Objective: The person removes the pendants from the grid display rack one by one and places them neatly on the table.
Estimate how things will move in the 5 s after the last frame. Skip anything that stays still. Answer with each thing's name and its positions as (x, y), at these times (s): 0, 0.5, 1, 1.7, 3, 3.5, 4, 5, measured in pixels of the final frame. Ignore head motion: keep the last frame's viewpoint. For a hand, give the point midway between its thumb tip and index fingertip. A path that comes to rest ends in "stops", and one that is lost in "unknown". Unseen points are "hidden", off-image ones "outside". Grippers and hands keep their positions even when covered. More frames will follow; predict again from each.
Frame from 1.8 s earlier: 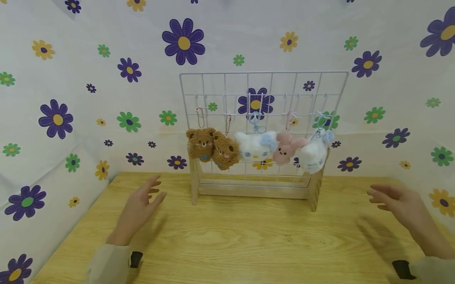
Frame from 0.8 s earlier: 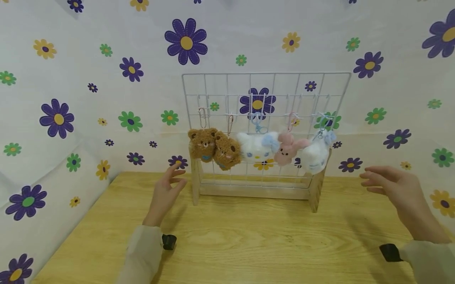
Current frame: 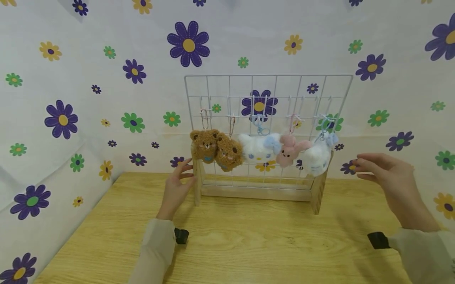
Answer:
white cat plush keychain with blue bow: (318, 157) (318, 157) (318, 157) (318, 157) (317, 158) (320, 157) (324, 164) (326, 179)
right hand: (354, 158) (348, 149) (340, 139) (334, 130) (328, 124) (332, 122) (339, 129) (336, 149)

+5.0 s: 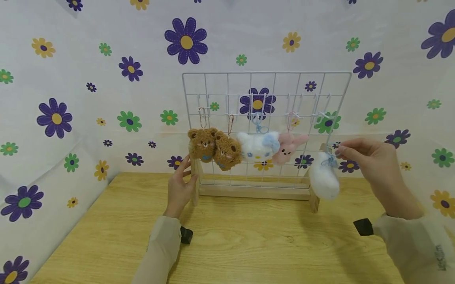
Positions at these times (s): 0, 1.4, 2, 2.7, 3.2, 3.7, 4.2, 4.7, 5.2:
white cat plush keychain with blue bow: (325, 177) (334, 201) (336, 211) (344, 217) (347, 223) (351, 238) (355, 248) (351, 236) (347, 230)
right hand: (334, 147) (344, 173) (347, 180) (357, 190) (358, 194) (361, 209) (361, 215) (350, 205) (341, 203)

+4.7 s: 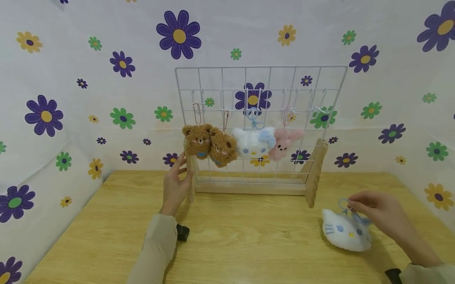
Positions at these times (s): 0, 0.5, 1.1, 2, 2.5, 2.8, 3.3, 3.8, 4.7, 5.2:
white cat plush keychain with blue bow: (346, 231) (342, 226) (336, 226) stops
right hand: (345, 200) (337, 198) (332, 189) (313, 163) (307, 151) (304, 145) (300, 136) (296, 129) (291, 122) (290, 120)

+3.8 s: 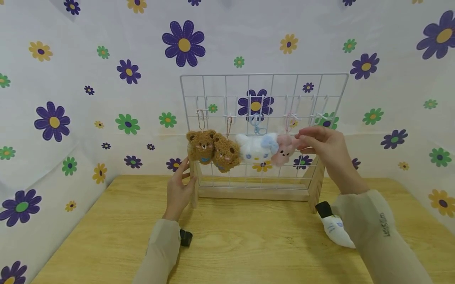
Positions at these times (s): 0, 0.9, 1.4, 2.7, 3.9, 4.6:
pink bunny plush keychain: (285, 149) (283, 150) (283, 150) (289, 159) (301, 168) (299, 174)
right hand: (298, 134) (293, 127) (292, 125) (294, 128) (302, 131) (304, 142)

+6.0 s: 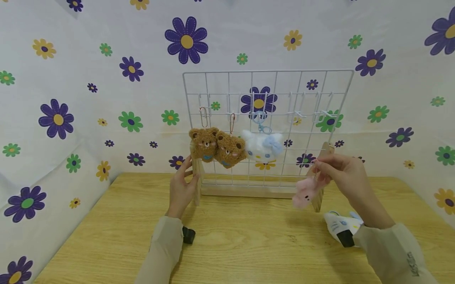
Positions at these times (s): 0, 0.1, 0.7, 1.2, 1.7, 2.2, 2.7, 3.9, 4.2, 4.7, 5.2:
pink bunny plush keychain: (306, 192) (307, 193) (313, 198) (319, 204) (326, 212) (328, 220) (329, 224) (319, 225) (315, 223) (310, 229) (305, 231)
right hand: (313, 164) (315, 165) (319, 170) (325, 177) (333, 183) (336, 192) (338, 196) (322, 197) (315, 195) (305, 203) (299, 219)

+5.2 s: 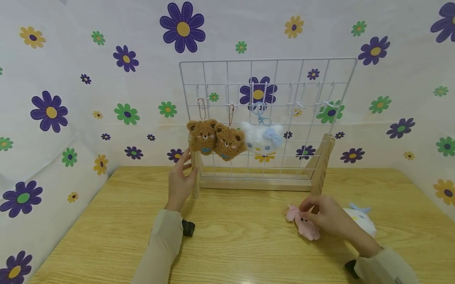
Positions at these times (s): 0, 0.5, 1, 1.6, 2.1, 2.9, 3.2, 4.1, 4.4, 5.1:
pink bunny plush keychain: (304, 223) (309, 221) (314, 221) stops
right hand: (298, 212) (304, 217) (321, 191) (318, 171) (312, 161) (299, 145) (296, 141) (287, 129) (285, 124) (277, 119)

